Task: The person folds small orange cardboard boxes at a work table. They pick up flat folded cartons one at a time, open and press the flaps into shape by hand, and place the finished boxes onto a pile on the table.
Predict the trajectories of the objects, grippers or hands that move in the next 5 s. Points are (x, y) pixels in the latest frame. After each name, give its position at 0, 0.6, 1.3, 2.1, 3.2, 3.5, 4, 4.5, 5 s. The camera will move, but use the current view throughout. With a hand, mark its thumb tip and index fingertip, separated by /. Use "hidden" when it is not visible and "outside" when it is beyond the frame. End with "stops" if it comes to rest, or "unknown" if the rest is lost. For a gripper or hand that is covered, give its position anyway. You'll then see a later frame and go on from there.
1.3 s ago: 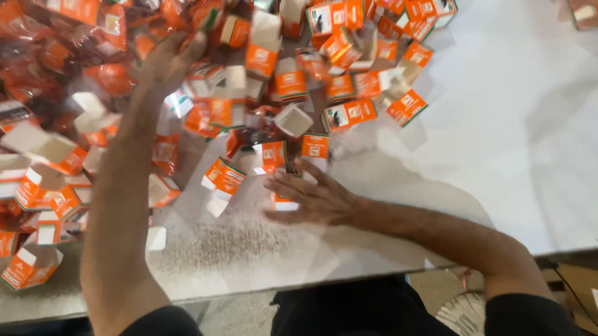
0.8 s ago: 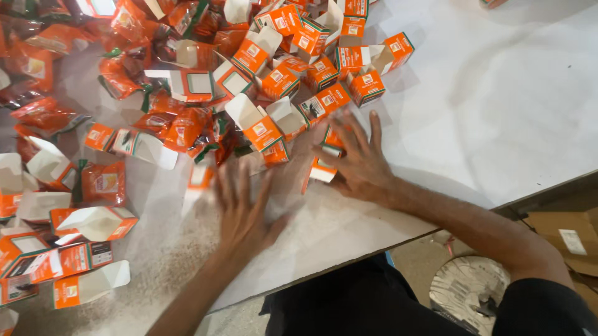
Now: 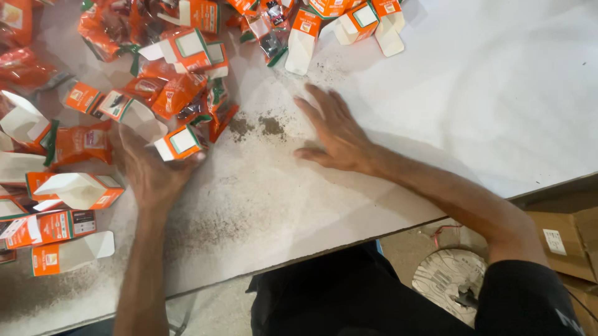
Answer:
small orange carton: (303, 37) (318, 56) (313, 101) (282, 132) (283, 135) (284, 137) (308, 102) (417, 26) (417, 26)
small orange carton: (179, 143) (194, 112) (194, 112) (194, 112) (194, 112) (194, 112) (190, 106) (317, 100) (286, 115)
small orange carton: (128, 111) (129, 56) (150, 84) (150, 84) (150, 84) (150, 84) (150, 84) (210, 91) (181, 108)
orange and green plastic packet: (220, 107) (220, 107) (276, 94) (282, 136) hidden hidden hidden hidden hidden
orange and green plastic packet: hidden (249, 61) (249, 61) (249, 61) (249, 61) (249, 61) (249, 61) (245, 57) (252, 120)
left hand: (212, 156)/(120, 116) (193, 101)/(146, 51) (273, 118)/(279, 100) (280, 145)/(276, 126) (274, 132)/(274, 118) (280, 146)/(279, 132) (244, 141)/(233, 118) (261, 110)/(273, 66) (247, 124)/(242, 114)
right hand: (298, 155)/(302, 96) (327, 41)/(308, 25) (317, 128)/(326, 85) (286, 153)/(284, 115) (290, 150)/(291, 129) (290, 148)/(288, 122) (319, 127)/(305, 110) (306, 123)/(316, 84) (299, 137)/(300, 102)

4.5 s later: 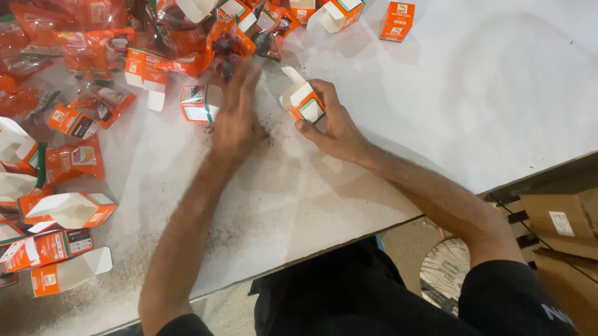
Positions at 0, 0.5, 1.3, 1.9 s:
small orange carton: (305, 103) (276, 119) (269, 127) (270, 130)
small orange carton: (199, 103) (172, 121) stops
orange and green plastic packet: (229, 67) (239, 128) (269, 129) hidden
left hand: (252, 116)/(259, 74) (237, 132)/(231, 123) (264, 126)/(256, 111) (262, 123)/(265, 121)
right hand: (295, 126)/(302, 88) (291, 140)/(289, 106) (288, 149)/(279, 111) (289, 148)/(273, 128)

